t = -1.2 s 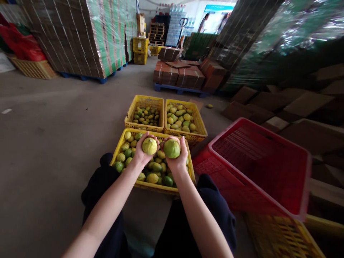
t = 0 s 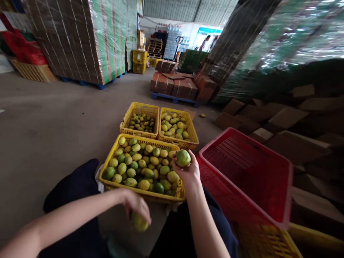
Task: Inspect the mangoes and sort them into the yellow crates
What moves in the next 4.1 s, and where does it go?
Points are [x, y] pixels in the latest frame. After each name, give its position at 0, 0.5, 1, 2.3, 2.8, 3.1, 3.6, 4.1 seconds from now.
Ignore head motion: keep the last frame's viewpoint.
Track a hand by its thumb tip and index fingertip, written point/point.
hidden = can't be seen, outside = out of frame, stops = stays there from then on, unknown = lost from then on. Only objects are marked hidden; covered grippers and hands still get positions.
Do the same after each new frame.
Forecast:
large yellow-green mango: [183, 158] [167, 174] [173, 154] hidden hidden hidden hidden hidden
oval yellow-green mango: hidden hidden hidden hidden [153, 150] [169, 157] [171, 155] [169, 149]
large light green mango: hidden hidden hidden hidden hidden hidden [133, 147] [147, 148]
left hand: [152, 195]/[155, 194] [129, 155]/[132, 156] [127, 154]/[130, 156] [119, 172]/[115, 170] [110, 172]/[110, 170] [109, 178]/[113, 167] [138, 149]/[131, 145] [153, 158]/[149, 140]
right hand: [186, 150]/[183, 149] [167, 164]/[167, 167] [176, 144]/[175, 145] [144, 175]/[144, 171] [149, 148]/[153, 147] [167, 149]/[169, 150] [173, 152]/[169, 151] [172, 151]/[173, 147]

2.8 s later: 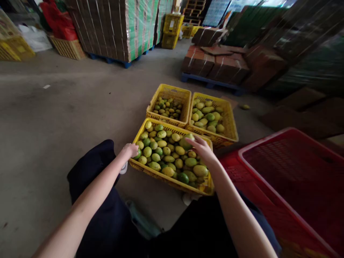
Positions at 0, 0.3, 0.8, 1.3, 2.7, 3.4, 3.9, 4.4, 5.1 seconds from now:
oval yellow-green mango: [187, 142] [209, 153] [216, 153] [220, 147] [204, 140] [197, 146] [194, 148] [186, 144] [173, 139]
large light green mango: hidden hidden [166, 136] [188, 141] [186, 136] [177, 140] [174, 142] [176, 148] [201, 143]
left hand: [137, 155]/[137, 153] [136, 159]/[139, 150] [173, 139]/[164, 133] [196, 153]/[191, 132] [186, 145]/[191, 122] [175, 124]/[180, 130] [172, 131]/[179, 137] [175, 137]/[179, 133] [167, 122]/[175, 131]
right hand: [183, 139]/[186, 139] [209, 145]/[210, 146] [221, 150]/[213, 148] [226, 150]/[226, 145] [197, 146]/[211, 136] [195, 150]/[198, 144] [198, 143]/[192, 145] [177, 147]/[177, 138] [197, 152]/[203, 139]

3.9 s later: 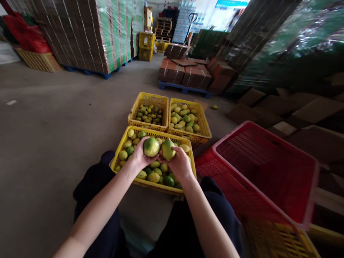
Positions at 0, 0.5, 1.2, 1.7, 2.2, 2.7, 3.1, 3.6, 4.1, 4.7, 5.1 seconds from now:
oval yellow-green mango: [168, 150] [160, 148] [146, 144] [148, 148] [148, 154] [145, 145] [145, 144] [143, 141] [147, 142] [147, 147] [152, 156]
large light green mango: [152, 147] [154, 152] [172, 145] [168, 149] [166, 155] [163, 150] [159, 149] [161, 149] [165, 151] [168, 155] [172, 160]
left hand: [149, 136]/[156, 141] [152, 142]/[155, 138] [139, 129]/[148, 136] [139, 133]/[144, 139] [137, 140]/[153, 151] [141, 132]/[147, 136] [142, 136]/[145, 138] [141, 131]/[143, 133] [143, 134]/[147, 134] [147, 135]/[151, 140] [158, 142]/[161, 156]
right hand: [170, 145]/[167, 147] [153, 152]/[154, 143] [168, 153]/[174, 140] [162, 161]/[175, 142] [163, 163]/[168, 148] [159, 159]/[166, 144] [160, 146]/[161, 148] [167, 143]/[161, 145] [174, 138]/[167, 142] [175, 141]/[165, 145] [181, 149]/[168, 151]

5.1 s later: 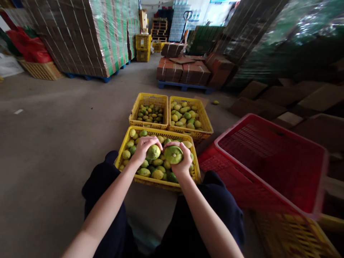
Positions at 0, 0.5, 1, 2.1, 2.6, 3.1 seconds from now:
oval yellow-green mango: [153, 152] [156, 153] [154, 144] [159, 115] hidden hidden
large light green mango: [173, 155] [171, 158] [171, 148] [200, 167] hidden hidden
left hand: [158, 138]/[162, 151] [158, 141]/[162, 153] [151, 134]/[157, 136] [146, 117]/[149, 122] [134, 168]/[132, 170] [123, 158]/[127, 161]
right hand: [180, 144]/[169, 147] [176, 150]/[165, 152] [177, 138]/[171, 139] [204, 160]/[199, 159] unknown

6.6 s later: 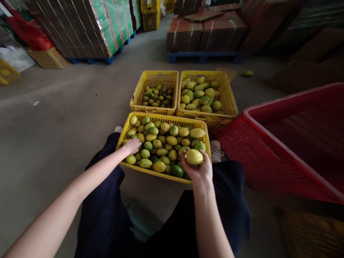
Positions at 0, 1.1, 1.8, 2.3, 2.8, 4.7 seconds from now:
smooth yellow mango: [194, 157] [179, 156] [174, 138] [184, 139] [178, 141] hidden
dark green mango: hidden [138, 131] [160, 129] [166, 133] [161, 138] [150, 139]
right hand: [197, 149]/[194, 147] [181, 145]/[179, 145] [178, 124]/[174, 131] [193, 123]/[184, 132] [182, 135]/[175, 132] [142, 144]/[148, 128]

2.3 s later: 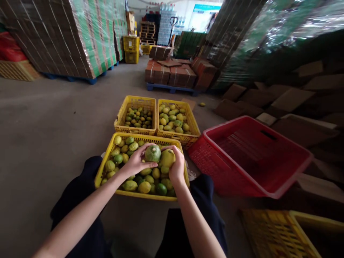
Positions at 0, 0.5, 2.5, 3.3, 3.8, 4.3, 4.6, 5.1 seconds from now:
smooth yellow mango: [167, 159] [163, 161] hidden [132, 157] [133, 159] [134, 161] [132, 158] [132, 157]
dark green mango: [153, 154] [149, 159] [138, 160] [147, 160] [147, 161] [145, 163] [151, 157] [152, 157]
left hand: [158, 166]/[157, 148] [152, 168]/[154, 150] [139, 144]/[144, 147] [130, 142]/[137, 152] [132, 145]/[138, 153] [136, 149]/[140, 157] stops
right hand: [173, 146]/[167, 153] [166, 156]/[160, 153] [130, 166]/[136, 149] [141, 164]/[149, 151] [142, 166]/[148, 154] [145, 166]/[144, 157] [148, 165]/[140, 157] [148, 165]/[139, 157]

